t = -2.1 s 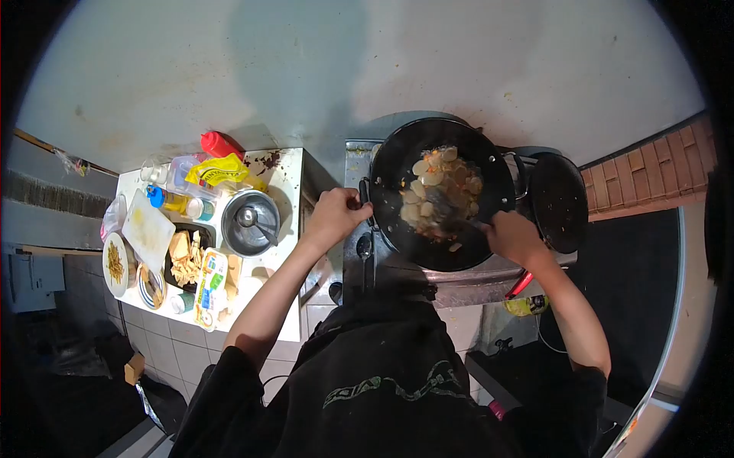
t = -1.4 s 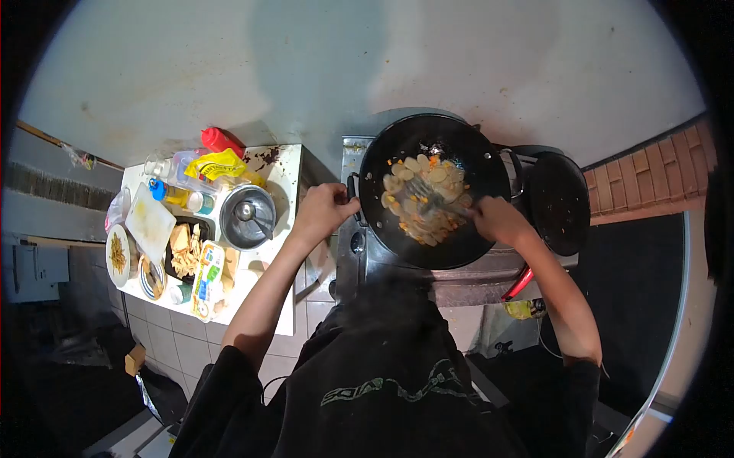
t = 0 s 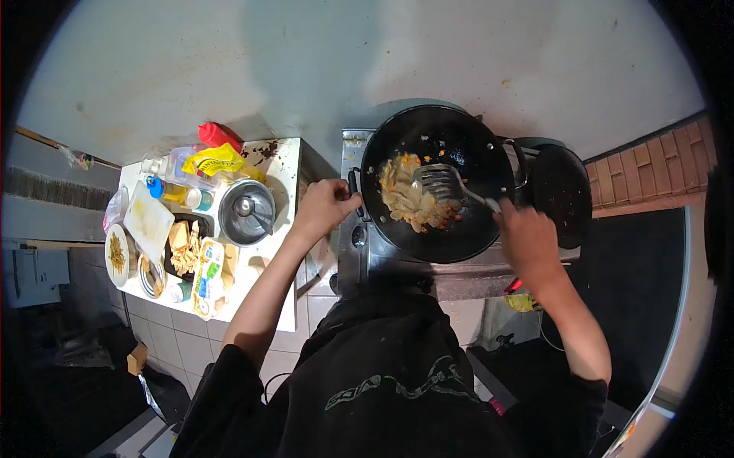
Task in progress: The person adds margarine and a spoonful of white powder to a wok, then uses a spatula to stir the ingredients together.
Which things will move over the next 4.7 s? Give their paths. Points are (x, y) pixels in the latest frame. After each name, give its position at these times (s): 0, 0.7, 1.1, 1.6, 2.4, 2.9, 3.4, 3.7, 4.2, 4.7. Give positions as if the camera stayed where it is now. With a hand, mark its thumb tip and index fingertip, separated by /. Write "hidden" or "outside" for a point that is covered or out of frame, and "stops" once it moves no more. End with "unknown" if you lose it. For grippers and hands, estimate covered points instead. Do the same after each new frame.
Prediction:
slotted metal spatula: (461, 189) (462, 205) (447, 203) (440, 154) (458, 183) (469, 195) (456, 160) (466, 182) (443, 212) (455, 211)
right hand: (496, 216)/(504, 212) (484, 215)/(484, 215) (479, 217)/(481, 214) (488, 158)/(479, 146) (486, 180)/(491, 178) (507, 212)/(506, 210) (506, 159)/(499, 149) (505, 176)/(508, 170) (481, 229)/(488, 227) (489, 217)/(498, 220)

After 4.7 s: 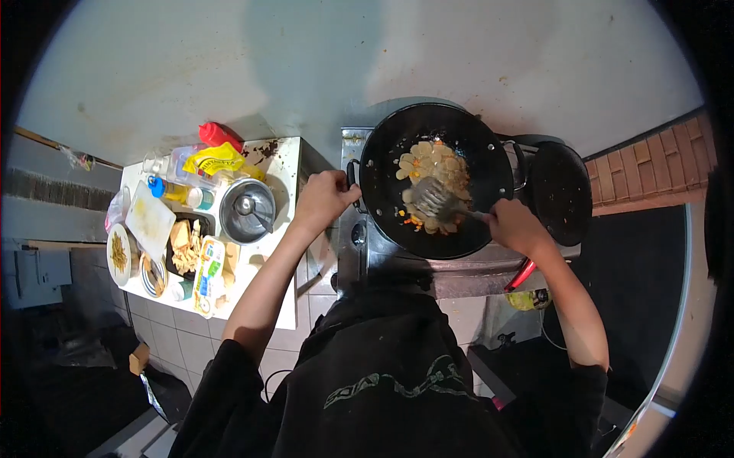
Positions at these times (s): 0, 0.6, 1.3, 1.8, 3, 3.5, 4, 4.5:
slotted metal spatula: (453, 207) (450, 161) (460, 172) (449, 208) (422, 165) (449, 127) (491, 149) (440, 192)
right hand: (487, 214)/(496, 216) (492, 161)/(489, 155) (512, 195)/(503, 173) (491, 239)/(482, 216) (486, 155)/(466, 140) (504, 135)/(493, 122) (525, 147)/(519, 137) (485, 225)/(489, 214)

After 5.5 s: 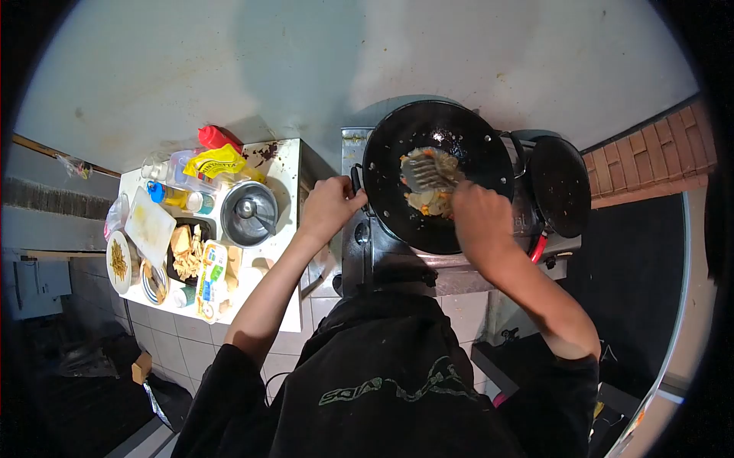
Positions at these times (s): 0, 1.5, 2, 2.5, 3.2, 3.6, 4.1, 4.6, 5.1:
slotted metal spatula: (437, 179) (484, 147) (458, 200) (465, 191) (468, 187) (446, 149) (478, 165) (477, 187) (456, 150)
right hand: (463, 201)/(464, 194) (514, 139)/(516, 135) (497, 217)/(508, 220) (494, 196)/(501, 197) (497, 188)/(508, 191) (485, 146)/(483, 135) (506, 154)/(510, 145) (504, 155)/(512, 152) (492, 125)/(494, 122)

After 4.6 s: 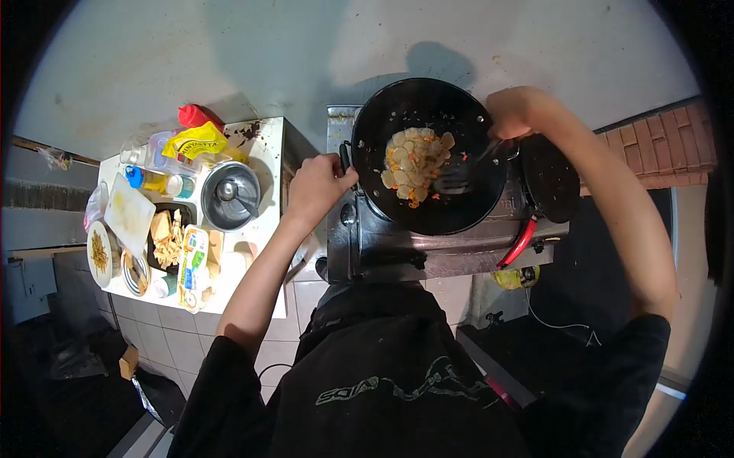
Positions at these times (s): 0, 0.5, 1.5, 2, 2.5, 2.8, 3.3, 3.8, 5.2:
slotted metal spatula: (471, 167) (451, 129) (457, 157) (437, 184) (453, 179) (478, 120) (416, 132) (495, 126) (407, 133)
left hand: (353, 169)/(337, 175) (353, 167)/(337, 175) (354, 168)/(337, 174) (354, 165)/(336, 172) (352, 166)/(335, 173) (352, 166)/(335, 172) (352, 167)/(336, 171) (411, 261)/(396, 274) (347, 160)/(335, 168)
right hand: (501, 136)/(508, 134) (489, 105)/(491, 102) (488, 147)/(497, 141) (477, 208)/(485, 208) (485, 179)/(495, 183) (508, 135)/(510, 130) (466, 121)/(464, 110) (534, 123)/(532, 120) (456, 114)/(448, 103)

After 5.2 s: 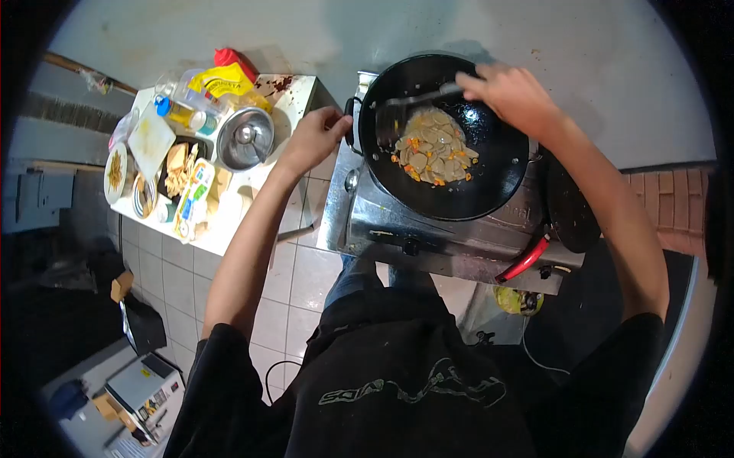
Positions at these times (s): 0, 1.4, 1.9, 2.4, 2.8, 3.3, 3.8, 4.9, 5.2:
slotted metal spatula: (419, 100) (471, 136) (447, 108) (467, 142) (442, 168) (457, 157) (452, 156) (451, 115) (455, 120)
right hand: (475, 90)/(467, 77) (502, 135)/(506, 137) (496, 108)/(494, 102) (497, 135)/(504, 144) (475, 215)/(489, 215) (482, 177)/(477, 168) (474, 178)/(467, 163) (499, 146)/(498, 137) (483, 148)/(473, 144)

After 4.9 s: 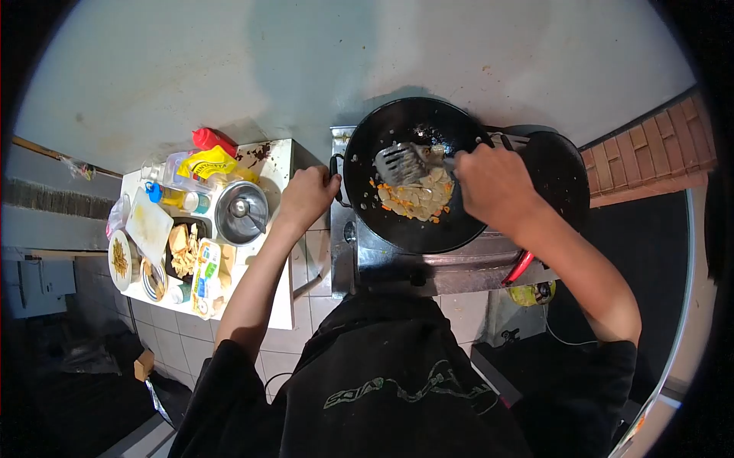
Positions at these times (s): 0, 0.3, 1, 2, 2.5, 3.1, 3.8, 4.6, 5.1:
slotted metal spatula: (424, 163) (429, 166) (408, 128) (445, 168) (448, 185) (444, 181) (422, 149) (444, 183) (432, 188)
right hand: (471, 179)/(469, 171) (458, 185)/(449, 183) (456, 123)/(444, 110) (467, 168)/(472, 165) (474, 200)/(484, 204) (469, 190)/(477, 192) (474, 151)/(468, 138) (479, 212)/(488, 209) (465, 193)/(476, 198)

